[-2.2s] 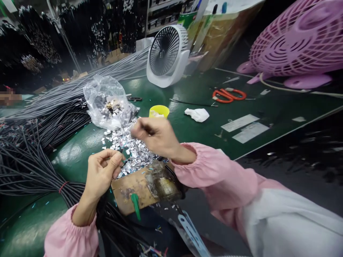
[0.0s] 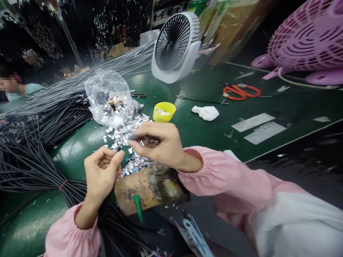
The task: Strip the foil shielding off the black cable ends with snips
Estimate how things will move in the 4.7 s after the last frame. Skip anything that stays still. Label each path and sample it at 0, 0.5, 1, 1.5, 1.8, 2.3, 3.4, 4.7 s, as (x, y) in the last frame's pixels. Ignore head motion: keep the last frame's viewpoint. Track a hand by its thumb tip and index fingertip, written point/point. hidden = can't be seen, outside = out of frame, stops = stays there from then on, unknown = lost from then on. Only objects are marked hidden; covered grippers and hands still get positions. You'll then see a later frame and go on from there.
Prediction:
small dark snips: (150, 141) (149, 145) (150, 155) (145, 146) (146, 146) (144, 147) (145, 142) (143, 141)
right hand: (128, 143)/(130, 145) (129, 146)/(127, 144) (129, 153)/(129, 154) (130, 148)/(128, 149) (130, 146)/(129, 150) (130, 149)/(128, 152) (129, 143)/(127, 145) (125, 149)/(119, 138)

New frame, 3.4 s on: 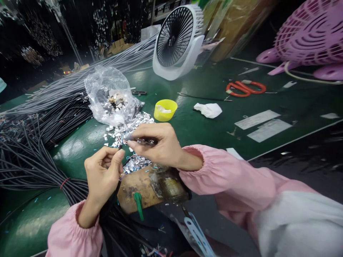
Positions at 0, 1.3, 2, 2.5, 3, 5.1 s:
small dark snips: (146, 141) (144, 139) (132, 138) (130, 156) (131, 152) hidden
single black cable: (120, 148) (121, 149) (107, 189) (114, 190) (114, 190) hidden
left hand: (123, 150)/(123, 160) (126, 152)/(124, 159) (96, 189)/(96, 191) (84, 169)/(59, 166) (67, 179)/(54, 177) unknown
right hand: (129, 142)/(128, 143) (125, 147)/(120, 137) (129, 144)/(122, 141) (129, 163)/(123, 163) (129, 159)/(125, 153) unknown

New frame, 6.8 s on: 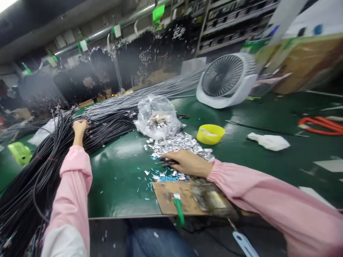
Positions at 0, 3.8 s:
small dark snips: (169, 162) (175, 168)
left hand: (93, 119)/(90, 119) (55, 180)/(54, 169)
right hand: (172, 162)/(160, 157) (175, 167)/(164, 165)

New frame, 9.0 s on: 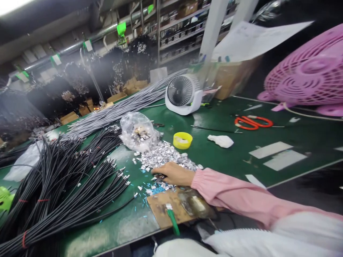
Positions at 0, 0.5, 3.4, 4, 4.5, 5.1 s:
small dark snips: (160, 176) (166, 182) (166, 173) (146, 156) (146, 175) (150, 164)
tied black cable bundle: (25, 238) (25, 238) (25, 238) (25, 238) (30, 238) (46, 238)
right hand: (164, 177)/(153, 176) (166, 181)/(155, 180) (168, 174)/(158, 171) (142, 160)/(144, 166) (151, 177)/(143, 180) (140, 167)/(149, 173)

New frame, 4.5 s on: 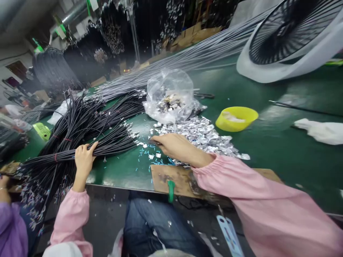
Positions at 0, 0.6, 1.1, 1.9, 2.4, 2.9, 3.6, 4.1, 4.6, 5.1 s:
small dark snips: (156, 141) (164, 131) (166, 129) (169, 125) (163, 134) (161, 137) (164, 135) (167, 132) (165, 132) (166, 135)
tied black cable bundle: (57, 156) (67, 160) stops
single black cable: hidden (136, 134) (139, 135) (138, 133) (140, 134) (140, 134) (143, 139) stops
left hand: (93, 154)/(96, 142) (136, 137)/(138, 134) (143, 135)/(144, 134) (144, 135)/(145, 124) (144, 134)/(143, 135) (144, 134)/(141, 136) (148, 139)/(145, 144) (149, 140)/(151, 147) (149, 135)/(148, 148) (152, 141)/(149, 145)
right hand: (161, 144)/(151, 145) (152, 132)/(160, 140) (226, 112)/(241, 107) (158, 124)/(156, 123) (151, 133)/(151, 128) (149, 134)/(145, 132) (149, 135)/(150, 141) (154, 131)/(156, 139) (150, 131)/(156, 137) (151, 135)/(152, 140)

